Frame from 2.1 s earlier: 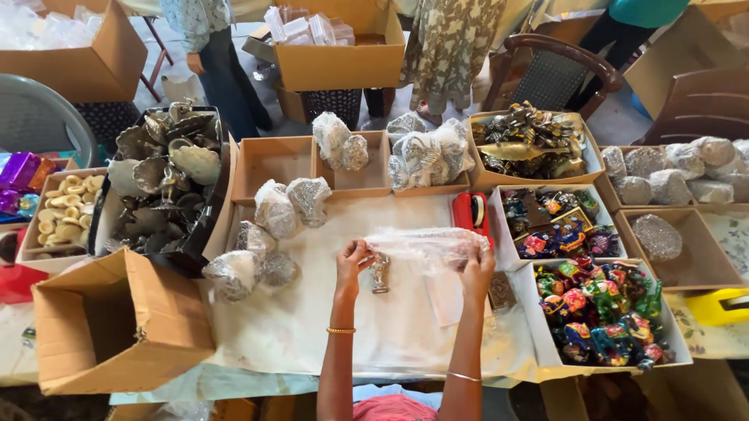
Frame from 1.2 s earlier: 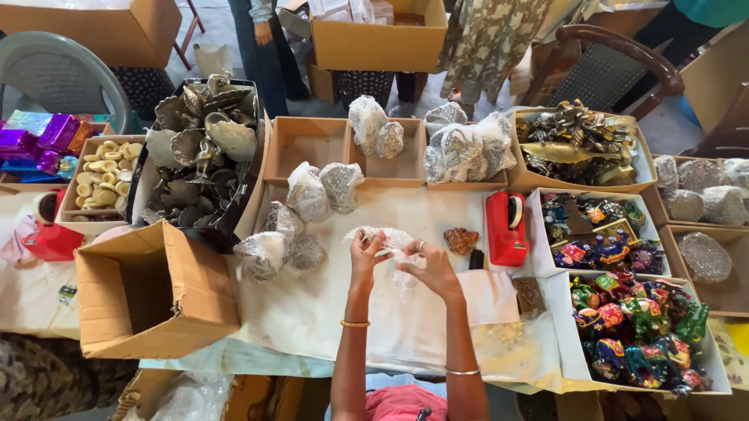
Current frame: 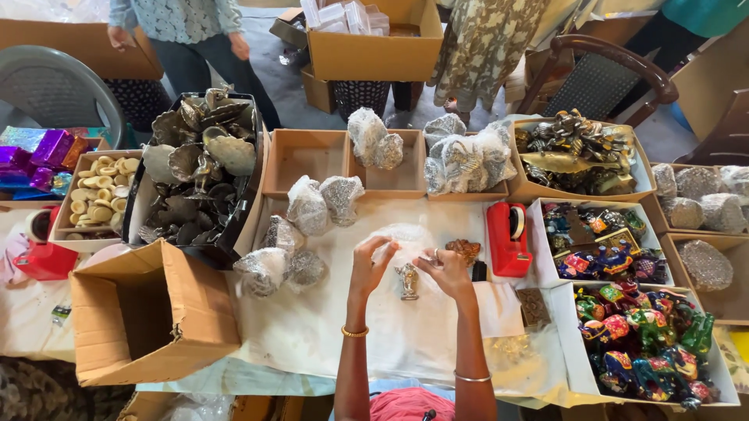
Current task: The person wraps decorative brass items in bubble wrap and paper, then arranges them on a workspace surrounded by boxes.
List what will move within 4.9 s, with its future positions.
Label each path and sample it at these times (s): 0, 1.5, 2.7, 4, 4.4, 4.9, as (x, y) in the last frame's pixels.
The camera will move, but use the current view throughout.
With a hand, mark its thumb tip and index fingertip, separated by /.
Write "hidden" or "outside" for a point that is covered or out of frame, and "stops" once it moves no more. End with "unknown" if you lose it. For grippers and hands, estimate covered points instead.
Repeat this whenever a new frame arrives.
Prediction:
clear bubble wrap sheet: (404, 242) (411, 272) (415, 268) (418, 275) (447, 283) (443, 286)
left hand: (397, 244)/(392, 241) (396, 246)/(396, 249) (406, 252)/(386, 242) (405, 254)/(398, 244) (427, 252)/(420, 246) (427, 257)/(422, 252)
right hand: (414, 261)/(425, 251) (443, 260)/(443, 254) (443, 258)/(440, 253) (526, 260)/(525, 258) (536, 344)/(538, 349) (516, 356)/(522, 350)

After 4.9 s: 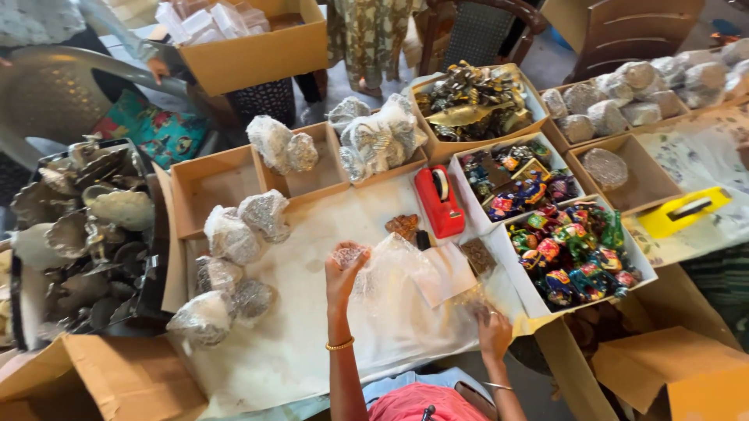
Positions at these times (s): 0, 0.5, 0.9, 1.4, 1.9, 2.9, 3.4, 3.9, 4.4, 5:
clear bubble wrap sheet: (389, 275) (380, 270) (348, 265) (347, 267) (343, 270) (304, 311) (346, 298) (312, 246) (325, 249) (297, 259)
left hand: (366, 252)/(360, 248) (350, 254)/(352, 253) (307, 258)/(310, 255) (304, 251)/(304, 247) (293, 245)/(293, 243) (332, 251)/(324, 241) (318, 240)/(303, 233) (344, 255)/(326, 253) (319, 251)/(315, 252) (310, 245)/(307, 247)
right hand: (479, 311)/(483, 305) (416, 276)/(433, 247) (369, 246)/(366, 246) (373, 248)/(370, 250) (383, 261)/(377, 252) (341, 254)/(338, 260) (342, 253)/(341, 254) (348, 243)/(347, 242) (352, 245)/(356, 242) (472, 247)/(475, 246)

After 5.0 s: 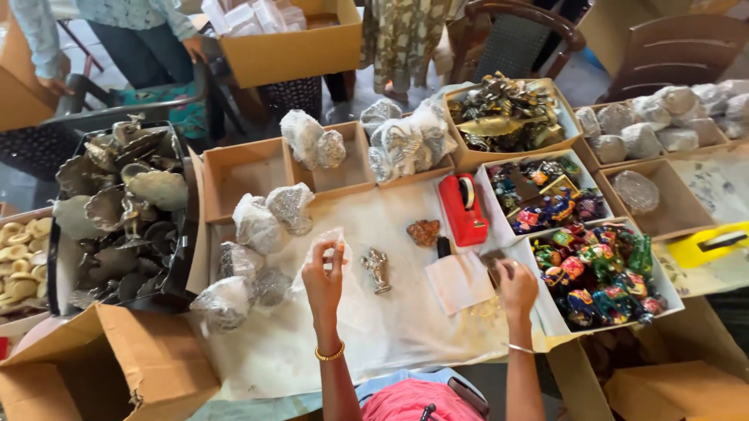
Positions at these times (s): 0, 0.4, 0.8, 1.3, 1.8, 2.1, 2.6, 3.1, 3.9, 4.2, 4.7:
clear bubble wrap sheet: (326, 257) (375, 269) (392, 268) (367, 255) (394, 261) (378, 300) (356, 260) (355, 276) (361, 286) (353, 277) (358, 263)
left hand: (341, 245)/(337, 246) (361, 249)/(363, 246) (342, 250)/(352, 247) (314, 247)/(320, 245) (361, 268)/(309, 227) (365, 295)/(357, 263) (300, 260)/(305, 253) (289, 262)/(284, 247) (352, 271)/(345, 267) (302, 255)/(305, 255) (292, 255)/(294, 251)
right hand: (497, 263)/(501, 262) (496, 323)/(500, 320) (477, 287)/(480, 285) (421, 244)/(415, 247) (387, 257)/(398, 246) (379, 312)/(375, 290) (403, 261)/(407, 254) (412, 236)/(406, 237) (380, 298)/(392, 276) (403, 265)/(416, 259) (411, 231)/(410, 236)

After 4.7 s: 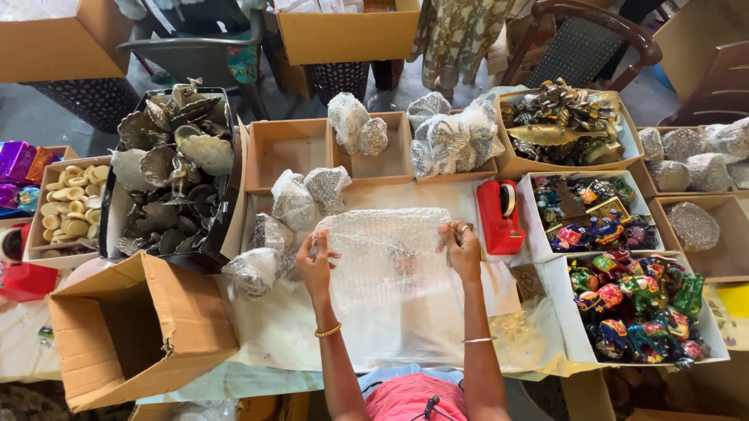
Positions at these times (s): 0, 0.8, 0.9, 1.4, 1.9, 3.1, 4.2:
clear bubble wrap sheet: (386, 250) (399, 258) (398, 256) (402, 264) (391, 265) (390, 263) (378, 260)
small metal figurine: (401, 260) (401, 260) (401, 260) (401, 260) (404, 262) (401, 266) (363, 251)
left hand: (323, 233)/(325, 229) (364, 256)/(360, 262) (372, 267)/(369, 267) (368, 275)/(358, 278) (367, 293)/(349, 276) (381, 262)/(394, 271) (380, 255)/(379, 243)
right hand: (443, 226)/(442, 230) (434, 264)/(439, 265) (438, 263)/(439, 260) (444, 266)/(462, 264) (395, 273)/(416, 252) (387, 275)/(403, 260) (393, 277)/(386, 267)

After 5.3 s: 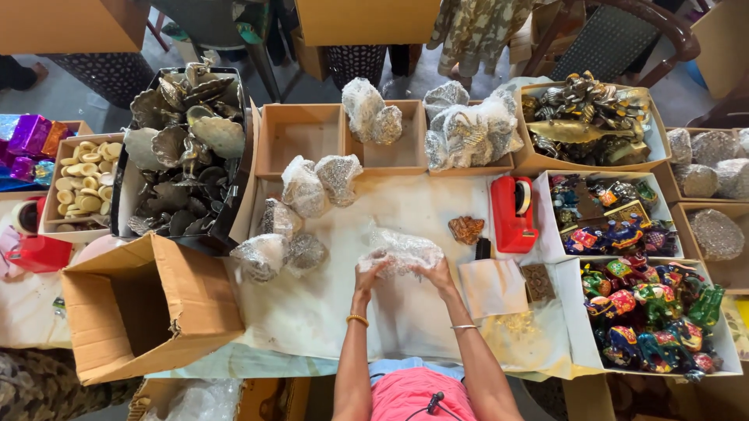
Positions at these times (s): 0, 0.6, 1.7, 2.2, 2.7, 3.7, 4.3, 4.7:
clear bubble wrap sheet: (401, 251) (408, 268) (411, 271) (407, 267) (408, 256) stops
small metal figurine: hidden (407, 277) (407, 277) (407, 277) (407, 277) (408, 275) (408, 258) (404, 269)
left hand: (387, 262)/(383, 252) (367, 246)/(365, 238) (367, 244)/(355, 227) (368, 261)/(353, 257) (364, 263)/(353, 257) (379, 289)/(386, 289) (376, 289)/(385, 281) (367, 286)/(376, 286)
right hand: (410, 265)/(416, 249) (442, 245)/(461, 232) (445, 227)/(458, 214) (438, 265)/(444, 257) (449, 259)/(451, 259) (431, 297)/(430, 290) (426, 278)/(421, 262) (426, 285)/(421, 271)

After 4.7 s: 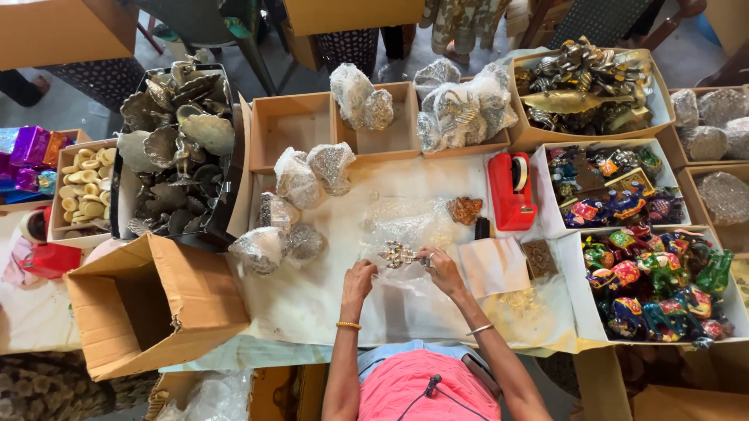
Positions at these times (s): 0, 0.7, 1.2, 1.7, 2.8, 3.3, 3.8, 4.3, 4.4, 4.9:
left hand: (367, 274)/(375, 273) (374, 283)/(377, 278) (373, 284)/(376, 278) (381, 278)/(377, 275) (396, 269)/(401, 260) (393, 264)/(398, 255) (389, 256)/(390, 240) (386, 256)/(387, 241) (382, 250)/(381, 241) (377, 250)/(376, 249)
right hand: (424, 270)/(418, 256) (418, 269)/(416, 258) (426, 256)/(419, 261) (419, 258)/(430, 253) (420, 259)/(426, 256) (413, 284)/(411, 265) (421, 271)/(417, 258) (423, 262)/(421, 251) (424, 257)/(423, 247) (423, 245)/(423, 237)

